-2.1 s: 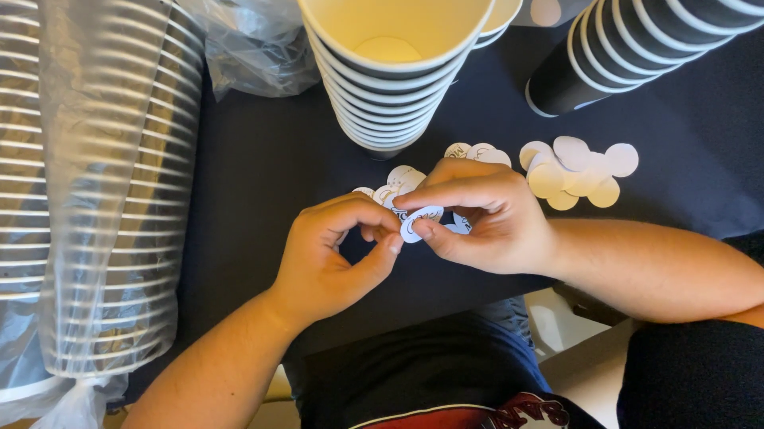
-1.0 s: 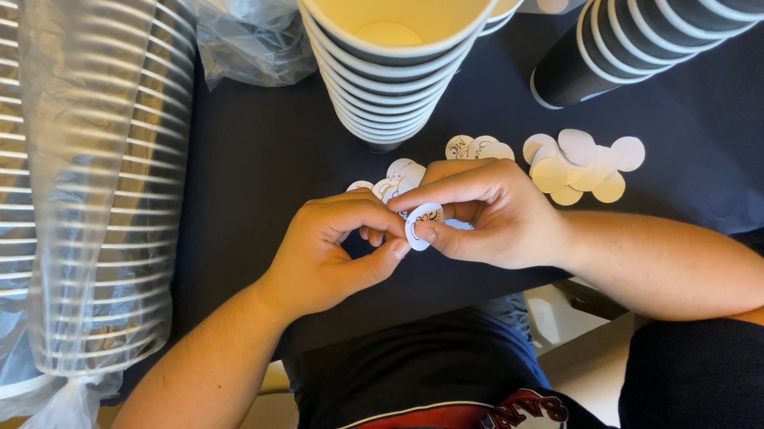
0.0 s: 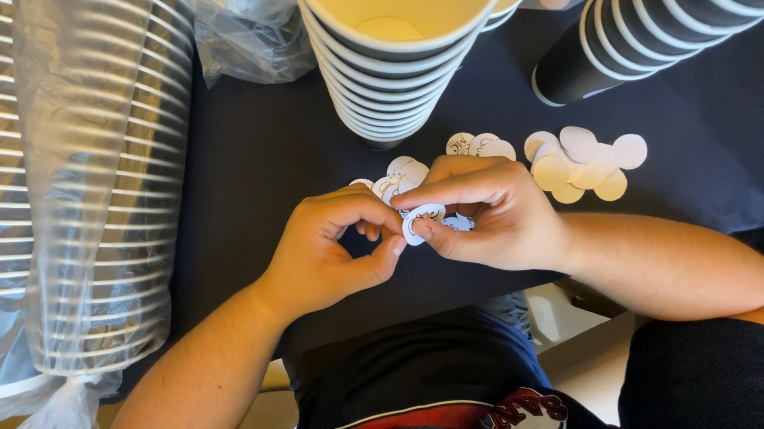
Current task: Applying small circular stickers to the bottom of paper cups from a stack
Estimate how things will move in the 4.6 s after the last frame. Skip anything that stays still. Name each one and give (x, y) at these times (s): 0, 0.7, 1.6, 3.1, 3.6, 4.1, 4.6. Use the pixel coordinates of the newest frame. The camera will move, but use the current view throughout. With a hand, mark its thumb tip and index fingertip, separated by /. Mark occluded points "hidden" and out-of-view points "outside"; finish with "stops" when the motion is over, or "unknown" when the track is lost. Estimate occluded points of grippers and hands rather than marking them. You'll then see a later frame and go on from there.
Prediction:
stack of black paper cups: (392, 60) (392, 60) (392, 60) (343, 88) (361, 96) (356, 108) (275, 125)
single black paper cup: hidden hidden hidden (371, 183) (375, 189) (387, 215) (413, 201)
round white MC sticker: (421, 223) (405, 217) (385, 212) (411, 203) (403, 210) (404, 220) (405, 234)
left hand: (400, 241)/(406, 234) (395, 239)/(394, 236) (364, 220)/(370, 223) (383, 222)/(346, 101) (382, 240)/(344, 111) (380, 227)/(376, 130) (385, 219)/(354, 123)
right hand: (416, 234)/(394, 202) (403, 226)/(403, 181) (423, 204)/(423, 198) (430, 207)/(453, 174) (421, 214)/(455, 187) (429, 210)/(440, 148) (402, 245)/(391, 136)

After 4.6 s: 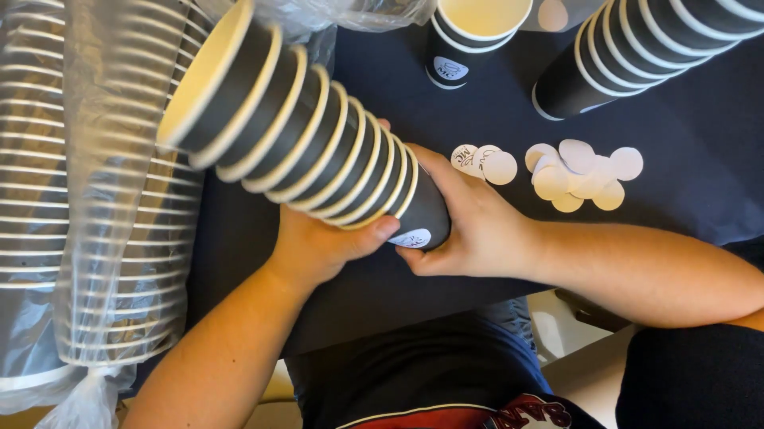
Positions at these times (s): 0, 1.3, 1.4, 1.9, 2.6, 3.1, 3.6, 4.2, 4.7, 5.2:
stack of black paper cups: (298, 133) (278, 124) (285, 90) (347, 86) (425, 59) stops
single black paper cup: (420, 205) (513, 34) (510, 39) (540, 1) stops
round white MC sticker: (500, 167) (500, 167) (500, 167) (500, 167) (500, 167) (493, 164) (433, 222) (435, 218) (412, 224) (405, 222)
left hand: (394, 222)/(366, 134) (376, 179)/(325, 132) (375, 170)/(310, 113) (388, 179)/(322, 125) (382, 171)/(344, 114) (372, 182)/(348, 170) (416, 208)/(409, 211) (417, 218)/(418, 221) (403, 223)/(400, 230) (402, 213)/(398, 218)
right hand: (407, 250)/(399, 147) (462, 61)/outside (456, 63)/outside (542, 94)/(583, 59) (498, 205)/(498, 158) (505, 159)/(498, 158) (436, 241)/(448, 243) (500, 380)/(527, 373) (435, 270)/(425, 239) (418, 228)/(403, 219)

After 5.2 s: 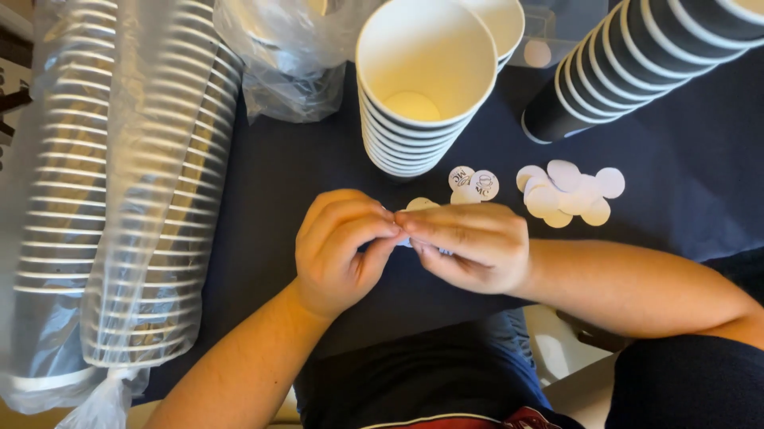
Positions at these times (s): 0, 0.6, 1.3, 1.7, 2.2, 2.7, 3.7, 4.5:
round white MC sticker: (403, 231) (411, 238) (402, 243) (410, 243) (427, 222) (425, 223) (423, 224) (419, 226)
left hand: (401, 223)/(398, 227) (404, 224)/(400, 228) (401, 234)/(401, 242) (414, 236)/(409, 243) (407, 228)/(410, 230) (409, 235)/(412, 236) (407, 236)/(408, 231) (408, 241)/(406, 237)
right hand: (415, 237)/(402, 229) (413, 245)/(413, 249) (414, 258)/(410, 264) (420, 255)/(418, 257) (422, 230)/(426, 203) (414, 234)/(416, 208) (416, 231)/(422, 211) (414, 236)/(411, 210)

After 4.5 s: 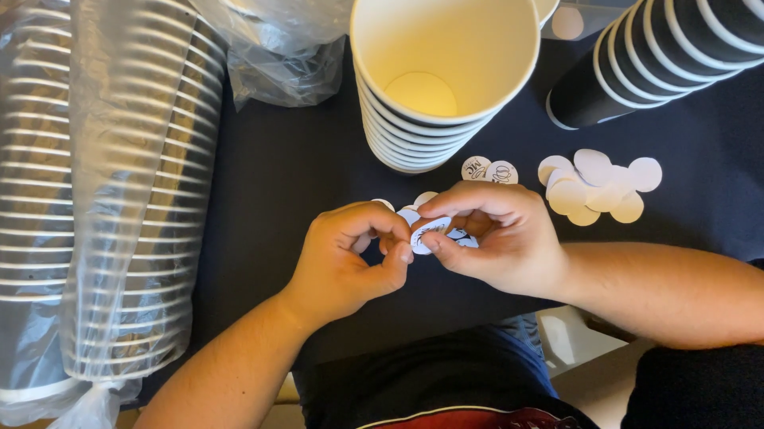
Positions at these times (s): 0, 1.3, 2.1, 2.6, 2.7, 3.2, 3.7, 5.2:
round white MC sticker: (429, 232) (433, 271) (431, 281) (445, 259) (445, 254) (436, 244) (435, 241) (431, 248)
left hand: (415, 249)/(413, 245) (418, 264)/(417, 262) (419, 275)/(414, 269) (417, 266)/(405, 268) (416, 263)/(413, 248) (416, 252)/(411, 254) (414, 248)/(411, 249) (411, 247)/(407, 250)
right hand: (422, 244)/(419, 215) (428, 277)/(441, 283) (439, 302)/(446, 290) (453, 273)/(469, 259) (449, 265)/(470, 248) (431, 257)/(440, 225) (430, 252)/(441, 220) (425, 253)/(438, 230)

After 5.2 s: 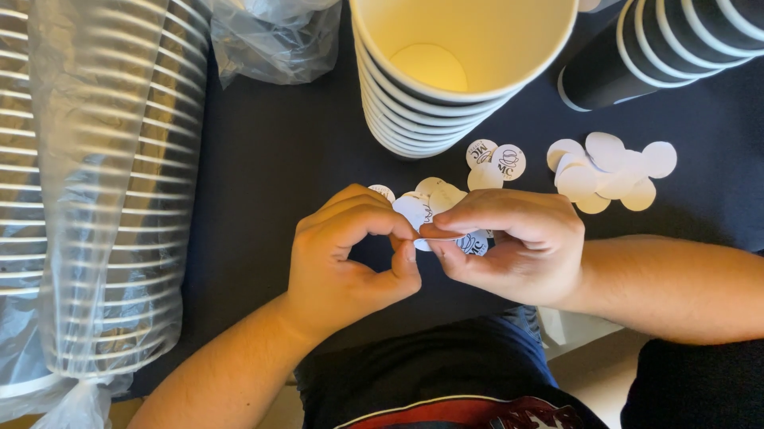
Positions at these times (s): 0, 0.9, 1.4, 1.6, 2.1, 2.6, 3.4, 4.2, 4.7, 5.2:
right hand: (429, 244)/(443, 220) (427, 251)/(436, 229) (427, 248)/(439, 226) (428, 246)/(437, 225) (431, 248)/(440, 226) (428, 249)/(441, 227) (427, 243)/(440, 227) (425, 251)/(437, 230) (428, 246)/(439, 222) (421, 251)/(432, 236)

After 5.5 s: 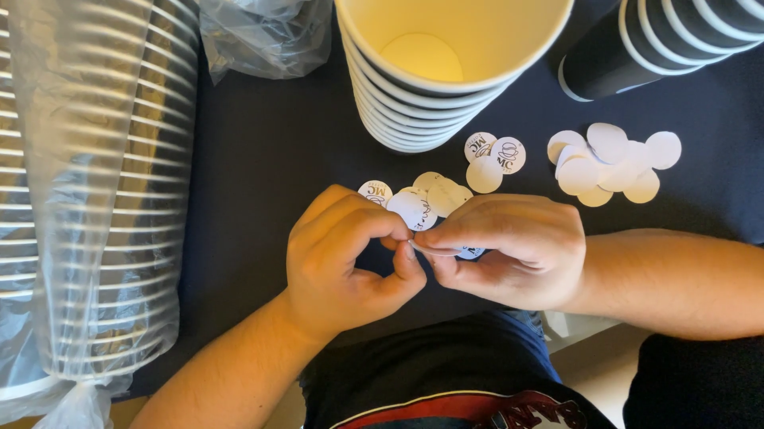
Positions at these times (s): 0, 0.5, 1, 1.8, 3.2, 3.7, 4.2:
stack of black paper cups: (439, 57) (439, 57) (439, 57) (439, 57) (232, 131) (231, 110) (247, 210)
round white MC sticker: (431, 248) (429, 233) (411, 227) (379, 201) (425, 212) (424, 209) (436, 198)
round white sticker backing: hidden hidden (415, 228) (516, 146) hidden hidden hidden
left hand: (412, 234)/(404, 239) (403, 245)/(401, 247) (408, 248)/(403, 252) (364, 208)/(361, 209) (414, 233)/(380, 168) (406, 229)/(362, 151) (410, 220)/(364, 144)
right hand: (420, 256)/(427, 240) (431, 251)/(424, 208) (423, 257)/(423, 221) (548, 152)/(536, 146) (437, 226)/(457, 198) (436, 218)/(454, 187) (431, 215)/(449, 192)

